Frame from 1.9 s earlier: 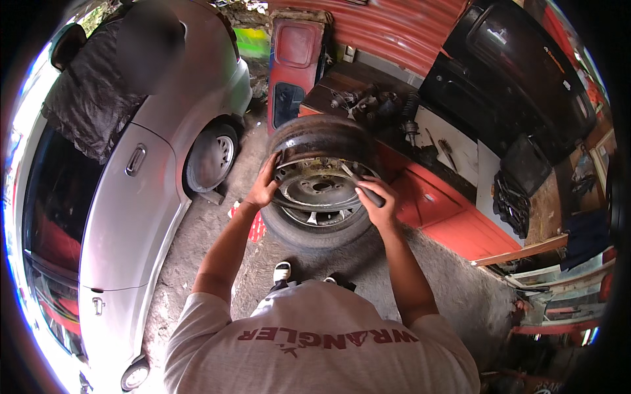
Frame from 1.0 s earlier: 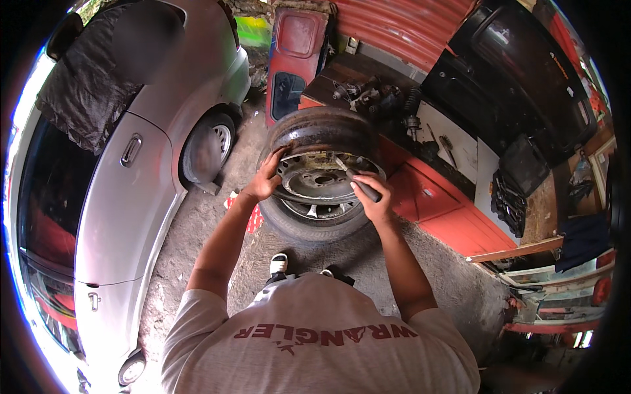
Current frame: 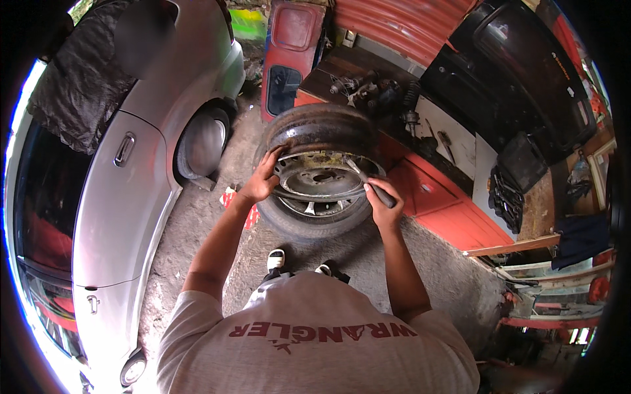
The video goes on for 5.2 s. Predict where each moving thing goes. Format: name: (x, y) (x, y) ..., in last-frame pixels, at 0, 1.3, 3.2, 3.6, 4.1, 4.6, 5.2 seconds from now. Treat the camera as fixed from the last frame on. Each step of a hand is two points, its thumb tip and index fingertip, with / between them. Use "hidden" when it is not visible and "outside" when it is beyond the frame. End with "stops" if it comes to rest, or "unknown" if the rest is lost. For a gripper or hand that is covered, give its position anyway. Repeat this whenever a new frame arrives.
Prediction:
black-handled wire brush: (374, 187) (379, 188) (349, 189) (350, 187) (344, 186) (350, 194) (356, 188)
right hand: (363, 188)/(367, 181) (372, 186)/(376, 183) (346, 192)/(349, 186) (344, 191)/(346, 185) (341, 191)/(343, 185) (345, 196)/(348, 190) (349, 189)/(352, 184)

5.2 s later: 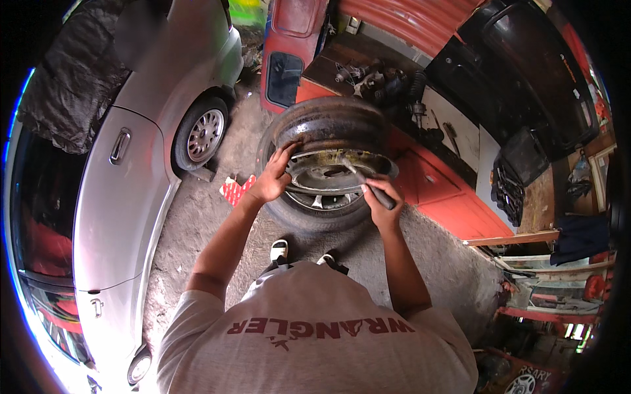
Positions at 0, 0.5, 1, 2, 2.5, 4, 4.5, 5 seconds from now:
black-handled wire brush: (371, 186) (362, 179) (358, 187) (375, 186) (373, 190) (356, 190) (390, 190) (366, 192)
right hand: (363, 187)/(366, 182) (355, 182)/(359, 177) (355, 189)/(358, 184) (365, 183)/(369, 178) (364, 185)/(368, 182) (358, 187)/(361, 185) (375, 186)/(380, 186) (366, 191)/(371, 189)

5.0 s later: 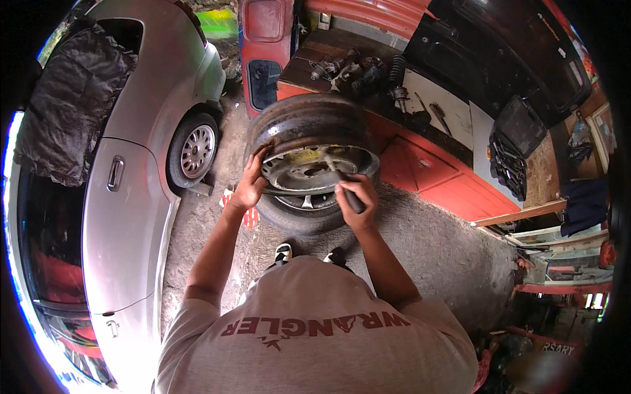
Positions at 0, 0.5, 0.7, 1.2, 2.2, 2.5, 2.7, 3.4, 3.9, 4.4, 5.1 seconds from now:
rusty steel wheel rim: (314, 148) (315, 147) (317, 147) (314, 146) (305, 148) (305, 146) (301, 146) (310, 146) (325, 147) stops
black-handled wire brush: (344, 186) (369, 180) (341, 182) (327, 182) (321, 189) (348, 179) (388, 156) (391, 145) (389, 173) (394, 177) (395, 160)
left hand: (263, 181)/(268, 147) (262, 179)/(266, 145) (263, 179)/(266, 145) (263, 178)/(267, 146) (249, 181)/(267, 146) (249, 181)/(268, 147) (248, 181)/(266, 149) (243, 162)/(243, 150) (269, 137)/(263, 122) (271, 142)/(267, 127) (259, 153)/(254, 142)
right hand: (345, 185)/(349, 182) (360, 180)/(362, 176) (340, 185)/(340, 181) (328, 187)/(328, 183) (316, 193)/(315, 189) (343, 181)/(345, 177) (402, 164)/(400, 157) (381, 139)/(387, 133) (383, 175)/(387, 165) (389, 175)/(392, 168) (386, 158)/(393, 149)

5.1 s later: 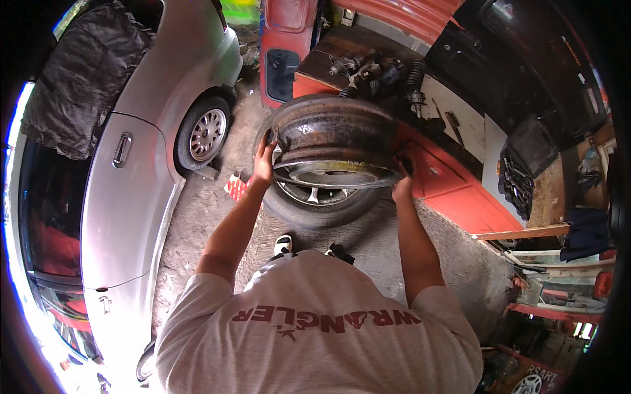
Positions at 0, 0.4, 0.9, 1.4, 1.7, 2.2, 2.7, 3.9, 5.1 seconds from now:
rusty steel wheel rim: (335, 147) (343, 147) (351, 134) (351, 139) (333, 140) (333, 142) (329, 157) (356, 138) (356, 127)
black-handled wire brush: (406, 165) (418, 169) (427, 154) (423, 161) (410, 153) (411, 160) (399, 187) (422, 171) (373, 133)
left hand: (271, 143)/(267, 131) (299, 162)/(295, 128) (338, 143)/(341, 122) (325, 152)/(329, 128) (303, 157)/(301, 129) (271, 150)/(270, 132) (264, 161)/(264, 147) (329, 105)/(336, 97) (327, 100)/(332, 94)
right hand: (398, 162)/(405, 154) (411, 162)/(417, 158) (422, 146)/(426, 144) (416, 152)/(421, 147) (404, 145)/(408, 143) (402, 153)/(407, 147) (395, 186)/(400, 178) (417, 159)/(410, 154) (371, 139)/(375, 123)

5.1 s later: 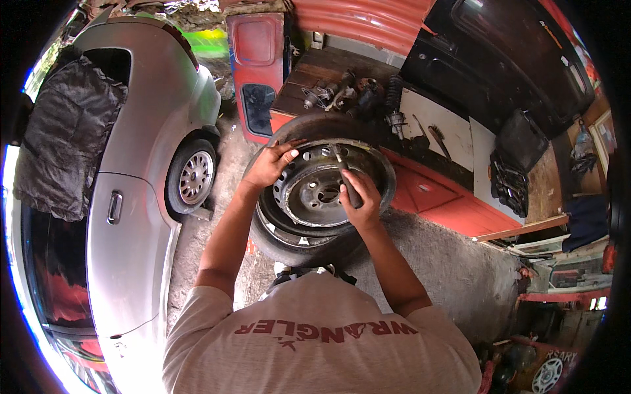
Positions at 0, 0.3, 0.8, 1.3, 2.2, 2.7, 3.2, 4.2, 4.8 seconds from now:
black-handled wire brush: (348, 181) (366, 183) (339, 196) (366, 182) (361, 183) (363, 190) (371, 188) (373, 191) (394, 200)
left hand: (296, 152)/(302, 143) (287, 152)/(292, 143) (288, 157)/(295, 146) (292, 157)/(297, 148) (281, 156)/(286, 148) (289, 159)/(295, 148) (286, 157)/(290, 148) (291, 169)/(291, 156) (284, 174)/(288, 155)
right hand: (347, 187)/(348, 171) (359, 187)/(361, 173) (337, 198)/(333, 182) (361, 188)/(363, 175) (356, 191)/(356, 178) (364, 199)/(364, 186) (371, 196)/(373, 183) (374, 200)/(375, 188) (396, 208)/(397, 196)

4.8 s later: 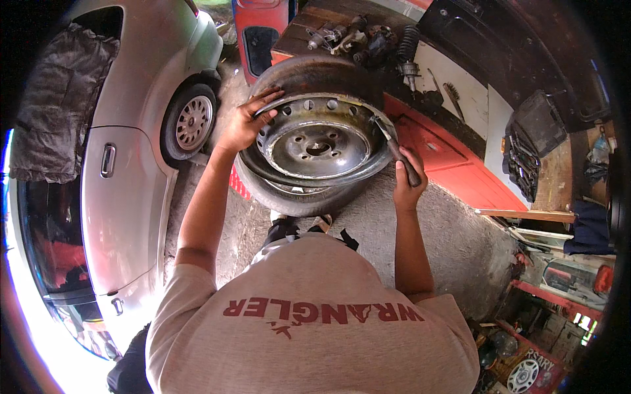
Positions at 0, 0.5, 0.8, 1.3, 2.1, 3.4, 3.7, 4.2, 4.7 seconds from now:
rusty steel wheel rim: (319, 123) (305, 130) (293, 136) (295, 143) (294, 138) stops
black-handled wire brush: (398, 154) (387, 151) (376, 171) (374, 199) (337, 205) (335, 201) (326, 200) (330, 202) (332, 202)
left hand: (276, 113)/(281, 93) (251, 129)/(253, 110) (242, 152)/(243, 132) (247, 156)/(249, 137) (247, 180)/(233, 154) (246, 191)/(234, 156) stops
right hand: (400, 162)/(402, 150) (393, 161)/(392, 148) (379, 175)/(378, 163) (378, 207)/(379, 200) (332, 205)/(336, 198) (327, 197)/(329, 194) (322, 197)/(324, 194) (327, 198)/(331, 195) (331, 198)/(335, 196)

